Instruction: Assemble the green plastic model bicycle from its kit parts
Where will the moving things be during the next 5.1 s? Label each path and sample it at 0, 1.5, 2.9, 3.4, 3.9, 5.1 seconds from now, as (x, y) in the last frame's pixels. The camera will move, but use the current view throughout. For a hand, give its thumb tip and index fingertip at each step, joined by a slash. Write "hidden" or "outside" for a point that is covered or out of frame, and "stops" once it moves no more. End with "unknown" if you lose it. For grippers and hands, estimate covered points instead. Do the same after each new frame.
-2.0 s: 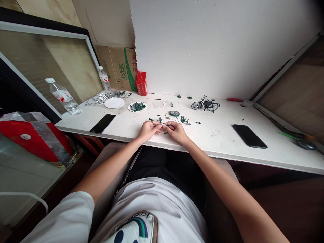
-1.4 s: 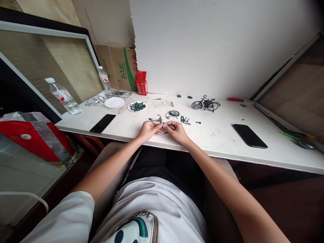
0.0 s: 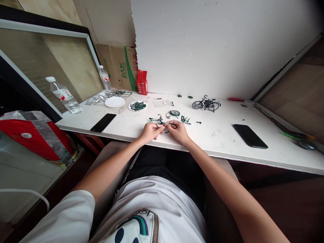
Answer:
left hand: (166, 127)/(166, 130) (167, 127)/(166, 130) (161, 122)/(160, 122) stops

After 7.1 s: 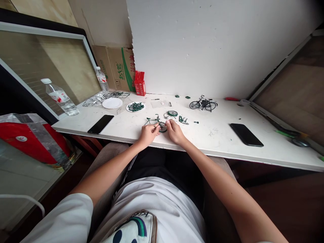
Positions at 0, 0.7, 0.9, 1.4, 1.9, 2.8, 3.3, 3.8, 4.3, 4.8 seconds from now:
small black screwdriver: hidden hidden (169, 126) (170, 124) (172, 125) (171, 127) (176, 123) (174, 124) (171, 126) (170, 126)
left hand: (160, 126)/(162, 126) (160, 127)/(162, 124) (160, 127)/(162, 124) (160, 126)/(162, 125) (161, 124)/(161, 122) (164, 127)/(165, 125) (152, 121)/(152, 117) (153, 123)/(149, 117) (156, 129)/(153, 122) (155, 127)/(152, 125)
right hand: (166, 121)/(166, 127) (165, 122)/(167, 127) (164, 125)/(168, 124) (167, 127)/(168, 122) (166, 124)/(167, 123) (162, 127)/(162, 128) (168, 120)/(170, 122) (166, 121)/(167, 124) (163, 125)/(165, 126) (162, 126)/(163, 127)

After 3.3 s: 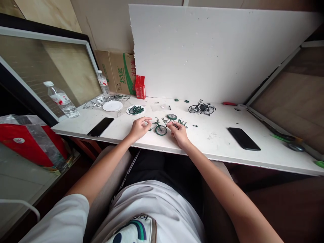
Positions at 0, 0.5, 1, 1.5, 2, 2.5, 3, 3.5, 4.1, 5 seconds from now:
green model bicycle frame with front wheel: (157, 126) (160, 126) (159, 127) (157, 126) (156, 126) (156, 127) (157, 124) (158, 119) stops
small black screwdriver: (175, 126) (173, 128) (170, 129) stops
left hand: (152, 124)/(152, 120) (153, 126)/(148, 120) (156, 132)/(153, 125) (155, 130)/(152, 128) (153, 125)/(152, 129) (150, 120)/(151, 131) (151, 122)/(153, 127) (157, 125)/(156, 123) (157, 126)/(156, 123) (158, 129)/(156, 123)
right hand: (167, 123)/(169, 126) (165, 125)/(166, 127) (162, 128)/(164, 130) (162, 129)/(163, 130) (161, 129)/(163, 130) (161, 129)/(162, 131) (162, 128)/(163, 130) stops

